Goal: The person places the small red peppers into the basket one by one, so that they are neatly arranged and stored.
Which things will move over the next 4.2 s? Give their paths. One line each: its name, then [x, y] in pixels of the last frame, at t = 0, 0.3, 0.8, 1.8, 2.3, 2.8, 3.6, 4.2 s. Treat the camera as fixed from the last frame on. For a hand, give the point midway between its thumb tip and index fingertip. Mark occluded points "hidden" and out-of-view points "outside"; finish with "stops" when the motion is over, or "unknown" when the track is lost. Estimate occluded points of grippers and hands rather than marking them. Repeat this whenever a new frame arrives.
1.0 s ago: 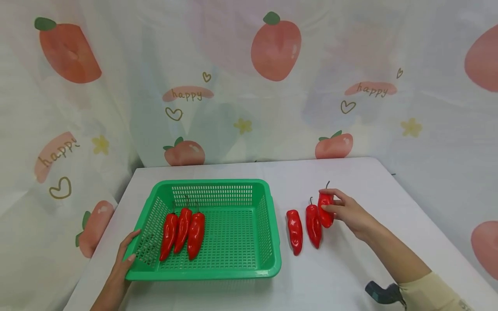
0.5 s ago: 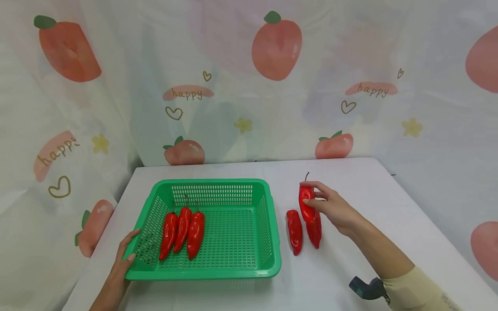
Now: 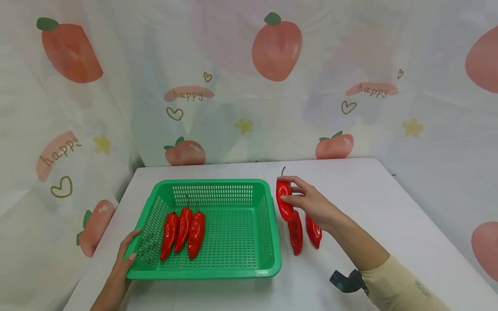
small red pepper: [285, 200] [273, 199] [243, 209] [212, 228] [213, 228] [213, 231] stops
right hand: [290, 188] [278, 187] [247, 197] [215, 218] [217, 217] [218, 222] [220, 217] [227, 202]

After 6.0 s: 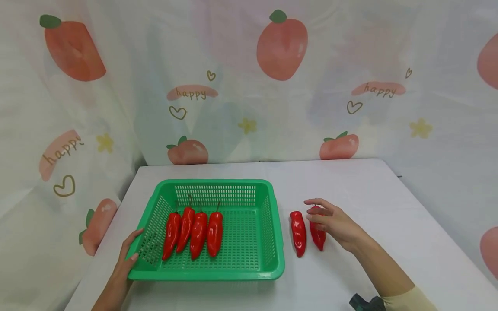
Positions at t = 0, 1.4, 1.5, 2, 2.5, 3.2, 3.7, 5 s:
small red pepper: [317, 230] [318, 228] [318, 228] [322, 228] [321, 219] [313, 210] [299, 206] [259, 211]
right hand: [315, 209] [321, 221] [321, 221] [325, 221] [326, 212] [317, 204] [305, 199] [264, 203]

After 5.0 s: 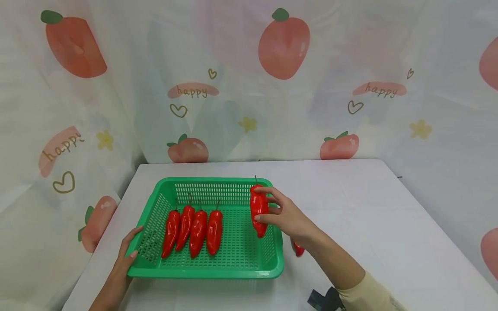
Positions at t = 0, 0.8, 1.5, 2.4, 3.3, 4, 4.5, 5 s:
small red pepper: [259, 210] [239, 215] [231, 230] [228, 231] stops
right hand: [264, 202] [243, 208] [233, 223] [234, 224] [239, 215] [248, 206] [260, 207] [280, 201]

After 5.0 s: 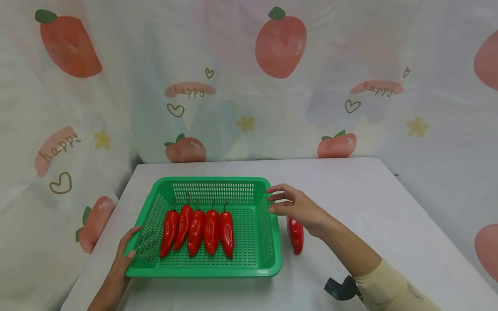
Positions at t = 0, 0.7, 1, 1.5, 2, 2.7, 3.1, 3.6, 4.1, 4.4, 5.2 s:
small stemless red pepper: [296, 232] [296, 232] [296, 232] [296, 230] [294, 230] [295, 230] [299, 224] [298, 215] [290, 205] [284, 202] [258, 204]
right hand: [278, 200] [299, 209] [303, 216] [302, 222] [298, 226] [300, 226] [302, 220] [302, 209] [295, 198] [290, 195] [262, 198]

